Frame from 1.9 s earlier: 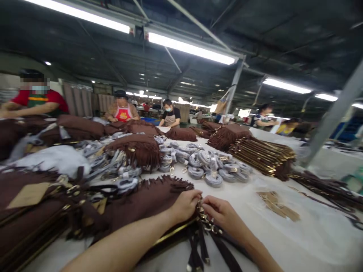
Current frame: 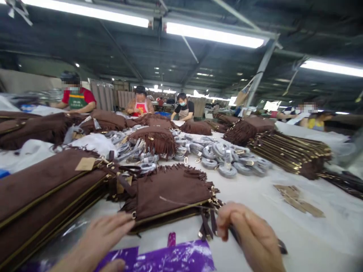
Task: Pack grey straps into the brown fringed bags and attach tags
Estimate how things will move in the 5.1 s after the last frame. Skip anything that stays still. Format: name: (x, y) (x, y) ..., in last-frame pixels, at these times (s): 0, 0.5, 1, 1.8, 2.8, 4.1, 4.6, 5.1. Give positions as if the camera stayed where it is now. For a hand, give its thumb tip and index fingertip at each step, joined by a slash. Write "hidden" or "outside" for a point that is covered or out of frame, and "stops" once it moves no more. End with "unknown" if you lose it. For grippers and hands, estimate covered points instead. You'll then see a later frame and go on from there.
brown fringed bag: (170, 195) (170, 195) (170, 195) (167, 186) (173, 189) (166, 182) (164, 186) (163, 185)
thin plastic loop fastener: (179, 202) (207, 204) (232, 206) hidden hidden hidden hidden hidden

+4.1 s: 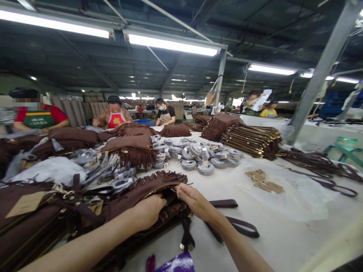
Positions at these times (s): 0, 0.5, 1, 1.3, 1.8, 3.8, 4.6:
brown fringed bag: (139, 200) (140, 205) (140, 205) (140, 205) (138, 203) (146, 190) (147, 205)
coiled grey strap: hidden hidden hidden hidden hidden (159, 165) (130, 203)
left hand: (156, 210)/(166, 213) (160, 196)/(173, 188) unknown
right hand: (177, 189)/(179, 198) (176, 202)/(174, 208) (178, 196)/(176, 202) (177, 192)/(176, 195) (177, 193)/(173, 195) (173, 198)/(172, 200) (175, 198)/(173, 202)

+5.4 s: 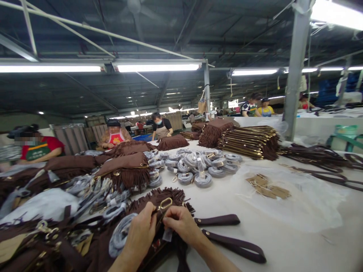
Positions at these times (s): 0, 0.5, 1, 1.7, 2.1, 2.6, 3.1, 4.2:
brown fringed bag: (145, 236) (145, 236) (144, 237) (141, 233) (139, 235) (137, 235) (138, 235) (134, 241)
left hand: (152, 213)/(154, 215) (158, 215)/(164, 212) (160, 204)/(157, 208) (165, 208)/(167, 212) (165, 211)/(165, 206) (167, 214)/(165, 213) (167, 214)/(164, 212) (159, 214)/(162, 208)
right hand: (165, 221)/(165, 227) (165, 221)/(165, 228) (168, 213)/(169, 211) (172, 207)/(173, 210) (171, 207)/(170, 209) (168, 212)/(166, 217) (169, 211)/(166, 216) (170, 215)/(164, 219)

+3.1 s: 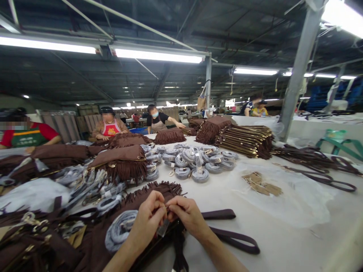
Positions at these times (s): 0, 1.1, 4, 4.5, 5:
brown fringed bag: (136, 229) (131, 235) (130, 233) (131, 234) (127, 225)
left hand: (167, 208)/(163, 206) (158, 208)/(161, 202) (114, 225)/(130, 215) outside (57, 269)/outside
right hand: (168, 206)/(165, 210) (169, 209)/(163, 213) (133, 243)/(121, 227) outside (160, 228)/(164, 231)

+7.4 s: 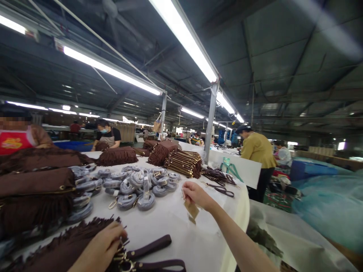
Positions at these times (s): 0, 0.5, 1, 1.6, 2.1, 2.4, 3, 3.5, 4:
brown fringed bag: (60, 249) outside stops
brown paper hang tag: (191, 209) (170, 229) (150, 257) (118, 257) (89, 258) (91, 257) (96, 254) hidden hidden
brown paper hang tag: (193, 216) (173, 236) (166, 258) (158, 262) (148, 266) (155, 213) (189, 199) stops
left hand: (118, 240)/(125, 245) (162, 215)/(161, 215) (138, 223)/(138, 226) (118, 218)/(117, 217) (87, 227)/(83, 234) (87, 226)/(85, 233) (95, 221)/(96, 226) (110, 239)/(114, 239) (114, 254)/(111, 261)
right hand: (183, 190)/(183, 193) (160, 206)/(158, 207) (173, 258)/(165, 247) (140, 269)/(137, 269) (150, 238)/(149, 244) (165, 203)/(164, 209) (174, 211)/(169, 210) (128, 249)/(125, 252) (140, 261)/(134, 263)

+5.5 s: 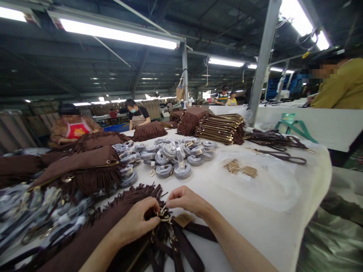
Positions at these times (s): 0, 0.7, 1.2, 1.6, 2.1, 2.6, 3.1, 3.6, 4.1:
brown fringed bag: (105, 230) (105, 231) (101, 234) (98, 237) stops
brown paper hang tag: (183, 220) (182, 221) (181, 222) (181, 223) (180, 225) (180, 227) (180, 230) (179, 227) (176, 227)
left hand: (156, 219)/(159, 217) (149, 217)/(155, 215) (149, 217)/(155, 215) (149, 218)/(155, 215) (153, 216)/(155, 215) (149, 201)/(147, 205) (155, 197)/(151, 202) (159, 204)/(155, 210) (154, 202)/(150, 205)
right hand: (167, 207)/(168, 208) (163, 208)/(165, 211) (162, 209)/(163, 212) (160, 213)/(162, 216) (158, 216)/(160, 218) (158, 204)/(157, 207) (155, 205)/(155, 209) (158, 200)/(160, 205) (157, 204)/(160, 205)

